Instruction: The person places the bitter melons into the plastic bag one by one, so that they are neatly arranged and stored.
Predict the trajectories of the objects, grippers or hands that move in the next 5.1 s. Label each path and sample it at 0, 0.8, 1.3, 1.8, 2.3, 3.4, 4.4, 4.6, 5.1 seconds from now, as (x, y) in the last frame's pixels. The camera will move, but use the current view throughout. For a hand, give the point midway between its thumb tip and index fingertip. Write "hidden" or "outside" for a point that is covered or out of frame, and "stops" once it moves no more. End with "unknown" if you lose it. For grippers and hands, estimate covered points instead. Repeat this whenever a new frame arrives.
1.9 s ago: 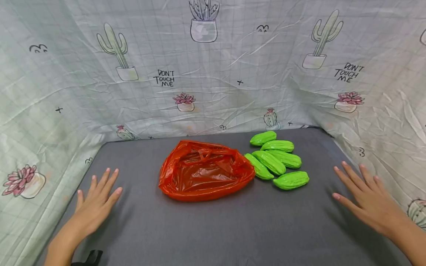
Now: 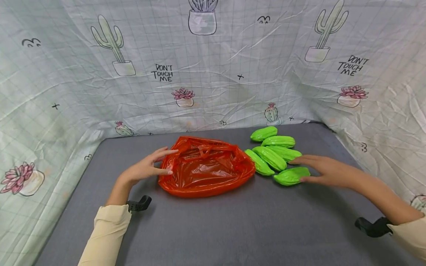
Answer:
green bitter melon: (292, 176) (292, 176) (291, 178) (291, 177) (291, 175) (282, 173) (264, 170) (257, 168) (244, 161)
right hand: (294, 172) (289, 178) (288, 180) (289, 179) (289, 177) (279, 175) (264, 173) (257, 171) (243, 164)

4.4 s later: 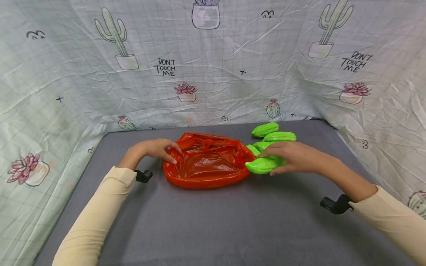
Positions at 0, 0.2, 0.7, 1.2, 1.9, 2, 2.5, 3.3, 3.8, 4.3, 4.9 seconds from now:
green bitter melon: (266, 165) (259, 163) (246, 156) (235, 151) (217, 142) (214, 141) (205, 142) (202, 147) (204, 147) (204, 147) (208, 147)
right hand: (265, 168) (258, 166) (245, 159) (234, 153) (215, 145) (213, 143) (202, 142) (196, 147) (196, 147) (197, 147) (206, 144)

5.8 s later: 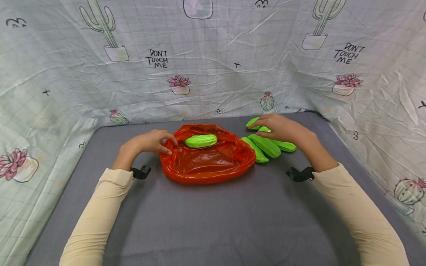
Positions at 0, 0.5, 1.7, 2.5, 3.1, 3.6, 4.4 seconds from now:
red plastic bag: (206, 155) (206, 155) (203, 154) (196, 154) (195, 150) stops
green bitter melon: (255, 151) (255, 151) (255, 151) (251, 154) (253, 158) (253, 160) (254, 155)
left hand: (172, 150) (171, 151) (167, 149) (159, 151) (160, 146) stops
right hand: (253, 133) (257, 137) (252, 147) (250, 153) (252, 160) (252, 162) (250, 157)

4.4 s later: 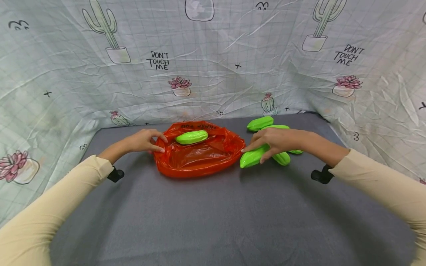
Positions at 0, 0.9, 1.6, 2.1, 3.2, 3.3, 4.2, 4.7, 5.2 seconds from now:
green bitter melon: (255, 156) (256, 149) (251, 147) (241, 141) (210, 135) (206, 134) (197, 139) (195, 139) (200, 150)
right hand: (251, 158) (252, 153) (247, 150) (237, 144) (201, 138) (198, 136) (188, 141) (186, 141) (194, 134)

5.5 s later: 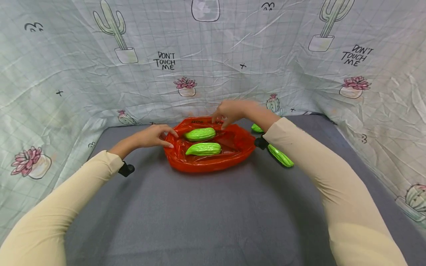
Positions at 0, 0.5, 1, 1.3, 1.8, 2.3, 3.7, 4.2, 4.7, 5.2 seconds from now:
green bitter melon: (281, 156) (281, 156) (281, 156) (281, 156) (281, 156) (278, 152) (279, 153) (281, 144) (280, 137) (276, 134)
right hand: (215, 127) (252, 124) (275, 141) (279, 147) (276, 149) (275, 153) (276, 152) (278, 144) (276, 135) (274, 131)

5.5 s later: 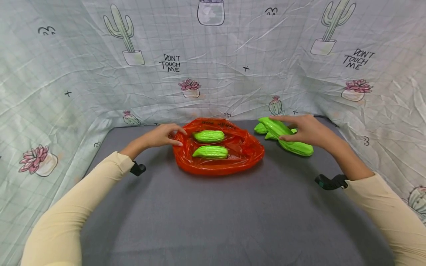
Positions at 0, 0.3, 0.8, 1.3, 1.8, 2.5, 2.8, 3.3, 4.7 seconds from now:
green bitter melon: (277, 129) (273, 128) (268, 127) (260, 127) (248, 122) (233, 123) (227, 125) (220, 132) (213, 141)
right hand: (275, 129) (271, 128) (264, 127) (254, 126) (245, 122) (230, 122) (223, 124) (215, 131) (207, 138)

